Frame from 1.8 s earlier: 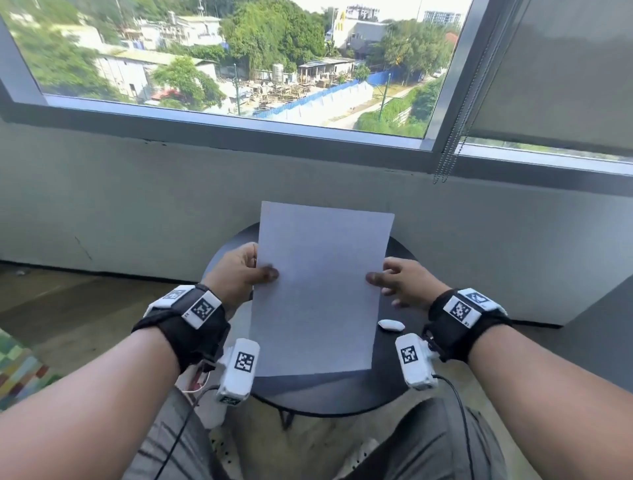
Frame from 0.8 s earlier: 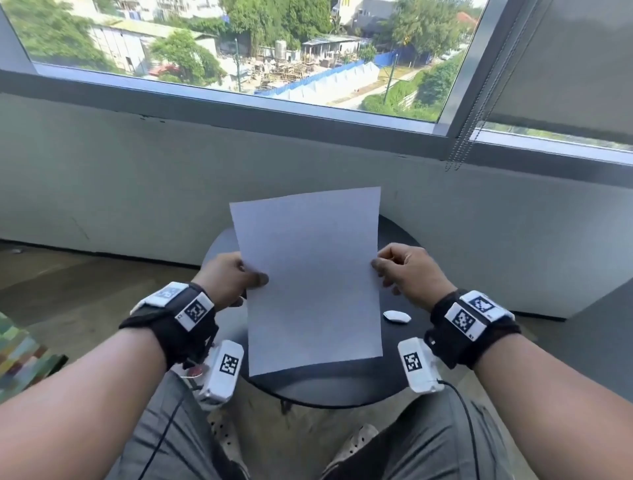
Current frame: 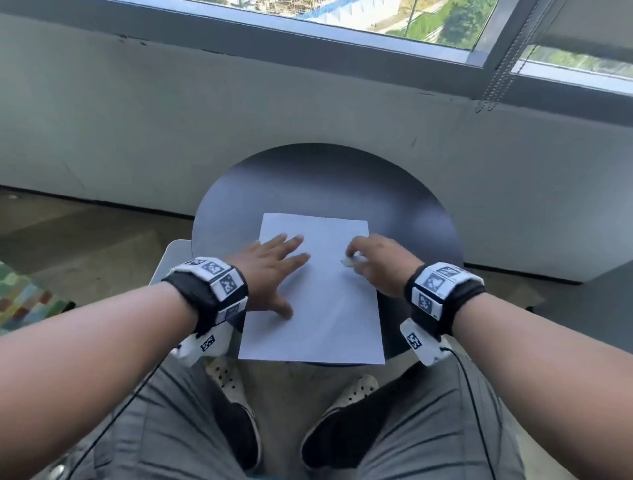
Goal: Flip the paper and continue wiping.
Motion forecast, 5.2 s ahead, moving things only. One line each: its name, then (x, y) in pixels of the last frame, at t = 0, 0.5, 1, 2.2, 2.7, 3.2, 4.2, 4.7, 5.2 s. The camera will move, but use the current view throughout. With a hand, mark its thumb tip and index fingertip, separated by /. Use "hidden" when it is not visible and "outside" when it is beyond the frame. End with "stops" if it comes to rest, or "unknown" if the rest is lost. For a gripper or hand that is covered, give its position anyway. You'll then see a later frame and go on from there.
white sheet of paper: (314, 285) (315, 285) (317, 287) (323, 280) (323, 271) (324, 273) (321, 274) (327, 270) (327, 269)
small white eraser: (353, 260) (312, 295) (334, 261) (344, 260) (308, 304) (297, 310) (311, 280) (313, 299) (316, 319)
left hand: (294, 313)/(307, 250) (303, 321)/(320, 252) (305, 321)/(321, 250) (293, 338)/(299, 259) (298, 332)/(300, 253) (296, 337)/(301, 253) (297, 346)/(303, 262) (304, 344)/(305, 260) (302, 343)/(304, 259)
right hand: (350, 260)/(350, 258) (319, 296)/(322, 288) (338, 261)/(351, 262) (348, 256)/(363, 261) (313, 303)/(327, 303) (308, 316)/(314, 311) (317, 277)/(329, 277) (314, 320)/(323, 315) (321, 317)/(336, 317)

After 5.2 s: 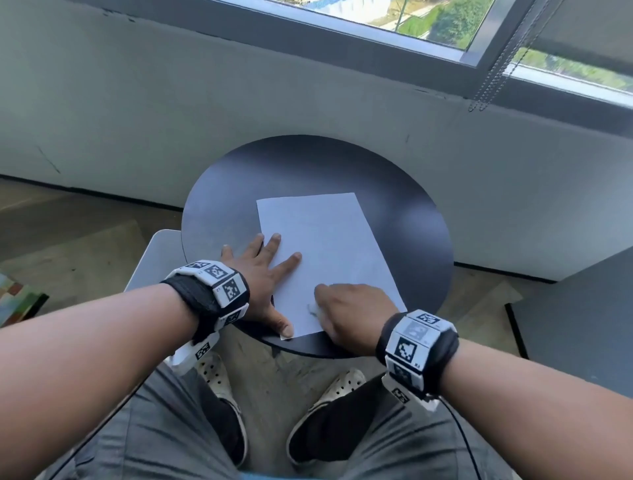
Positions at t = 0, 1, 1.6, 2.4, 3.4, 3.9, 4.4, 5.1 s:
white sheet of paper: (323, 260) (324, 275) (334, 221) (328, 259) (331, 313) stops
small white eraser: (314, 309) (388, 263) (402, 269) (401, 269) (305, 248) (304, 250) (302, 251) (294, 269)
left hand: (297, 334)/(299, 251) (288, 258)/(263, 218) (300, 201)/(285, 196) (267, 261)/(259, 257) (289, 304)/(279, 236) (289, 305)/(281, 237) (291, 308)/(288, 240) (293, 312)/(295, 246)
right hand: (317, 308)/(333, 308) (383, 261)/(387, 254) (386, 218)/(402, 224) (395, 252)/(400, 249) (304, 246)/(315, 245) (291, 294)/(287, 285) (307, 252)/(312, 251) (304, 274)/(305, 268)

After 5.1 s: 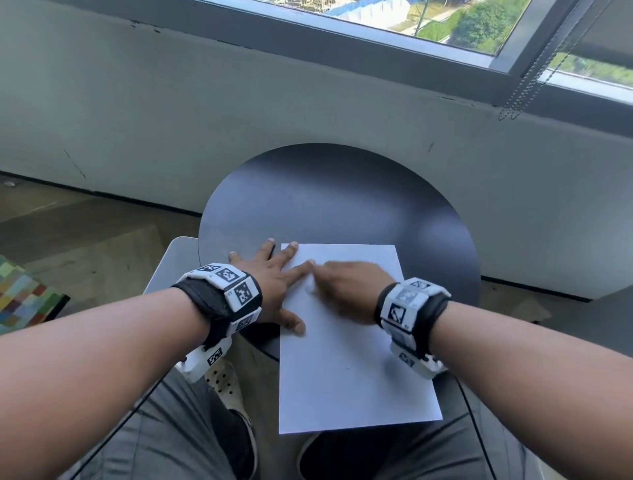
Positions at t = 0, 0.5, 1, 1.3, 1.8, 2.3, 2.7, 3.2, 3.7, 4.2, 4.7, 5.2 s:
small white eraser: (311, 284) (339, 261) (318, 282) (342, 263) (336, 275) (329, 287) (342, 281) (348, 275) (322, 319) (346, 288) (370, 266) (349, 289)
left hand: (309, 330)/(312, 260) (307, 331)/(311, 258) (304, 332)/(312, 255) (300, 333)/(316, 257) (309, 342)/(317, 258) (307, 346)/(318, 260) (308, 345)/(326, 263) (308, 346)/(330, 264) (308, 347)/(333, 267) (306, 346)/(332, 267) (306, 347)/(335, 271) (306, 347)/(337, 273)
right hand: (321, 290)/(322, 283) (344, 260)/(353, 263) (325, 285)/(328, 280) (344, 261)/(357, 264) (329, 287)/(333, 284) (329, 287)/(338, 285) (344, 282)/(352, 282) (352, 274)/(357, 275) (336, 319)/(337, 316) (353, 290)/(360, 291) (371, 265)/(386, 269) (358, 292)/(364, 290)

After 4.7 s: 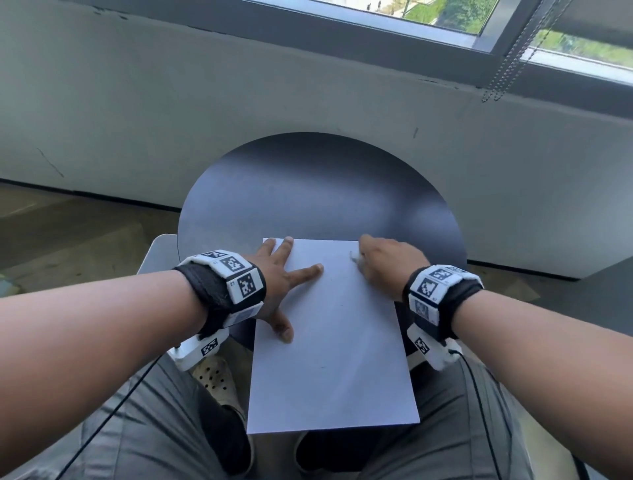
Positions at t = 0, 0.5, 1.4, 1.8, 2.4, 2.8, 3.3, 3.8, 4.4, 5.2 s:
white sheet of paper: (327, 328) (327, 327) (327, 327) (328, 328) (337, 317) (326, 276) (332, 191) (331, 229) (342, 313) (352, 321)
small white eraser: (355, 256) (334, 280) (330, 301) (334, 293) (401, 256) (411, 256) (432, 255) (432, 255) (366, 249) (303, 244)
left hand: (292, 341)/(319, 263) (292, 341)/(322, 264) (292, 341)/(322, 265) (293, 341)/(321, 265) (295, 324)/(318, 247) (285, 265)/(312, 193) (268, 176)/(265, 174) (260, 233)/(252, 227) (278, 313)/(287, 282) (273, 313)/(294, 234)
right hand: (356, 255)/(371, 258) (344, 283)/(349, 281) (341, 303)/(348, 301) (337, 293)/(351, 292) (386, 265)/(392, 245) (383, 235)/(402, 235) (410, 196)/(423, 207) (402, 203)/(415, 210) (401, 246)/(384, 240) (305, 245)/(307, 242)

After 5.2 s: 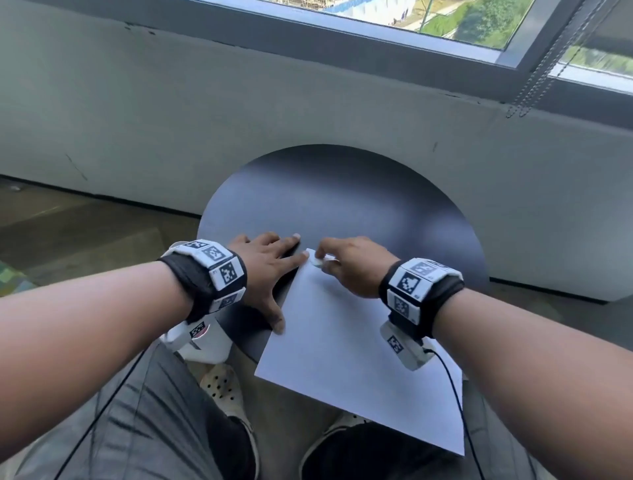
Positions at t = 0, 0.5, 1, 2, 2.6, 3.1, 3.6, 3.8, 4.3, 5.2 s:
small white eraser: (318, 261) (302, 264) (319, 256) (304, 281) (295, 293) (301, 326) (334, 277) (288, 344) (295, 320) (343, 270)
left hand: (286, 330)/(309, 249) (280, 331)/(306, 244) (280, 331)/(306, 243) (277, 339)/(313, 255) (276, 346)/(306, 257) (275, 347)/(312, 262) (276, 348)/(316, 265) stops
right hand: (320, 261)/(322, 257) (305, 268)/(315, 265) (323, 259)/(337, 258) (305, 280)/(315, 275) (300, 292)/(310, 289) (303, 325)/(325, 320) (335, 279)/(353, 278) (293, 343)/(310, 341) (298, 317)/(315, 314) (346, 269)/(362, 270)

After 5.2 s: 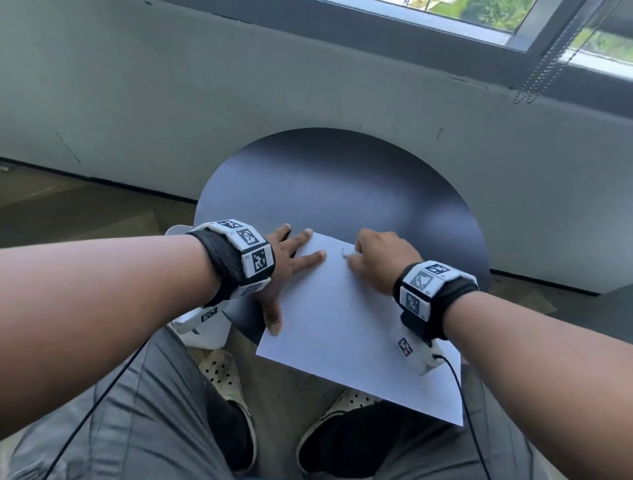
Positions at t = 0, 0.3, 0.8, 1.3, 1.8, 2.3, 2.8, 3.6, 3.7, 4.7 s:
small white eraser: (348, 252) (352, 247) (352, 270) (352, 283) (353, 298) (353, 313) (361, 296) (386, 281) (389, 279) (354, 246)
left hand: (278, 332)/(323, 249) (279, 331)/(323, 249) (300, 333)/(325, 248) (298, 337)/(331, 253) (299, 337)/(332, 253) (319, 338)/(334, 252) (316, 341)/(347, 261) (315, 339)/(347, 260) (316, 339)/(346, 261) (317, 337)/(331, 247)
right hand: (350, 254)/(365, 255) (352, 247)/(367, 248) (358, 270)/(362, 265) (339, 308)/(334, 298) (350, 327)/(344, 320) (357, 311)/(365, 308) (366, 301)/(374, 300) (359, 328)/(358, 324) (391, 281)/(399, 286) (362, 249)/(365, 248)

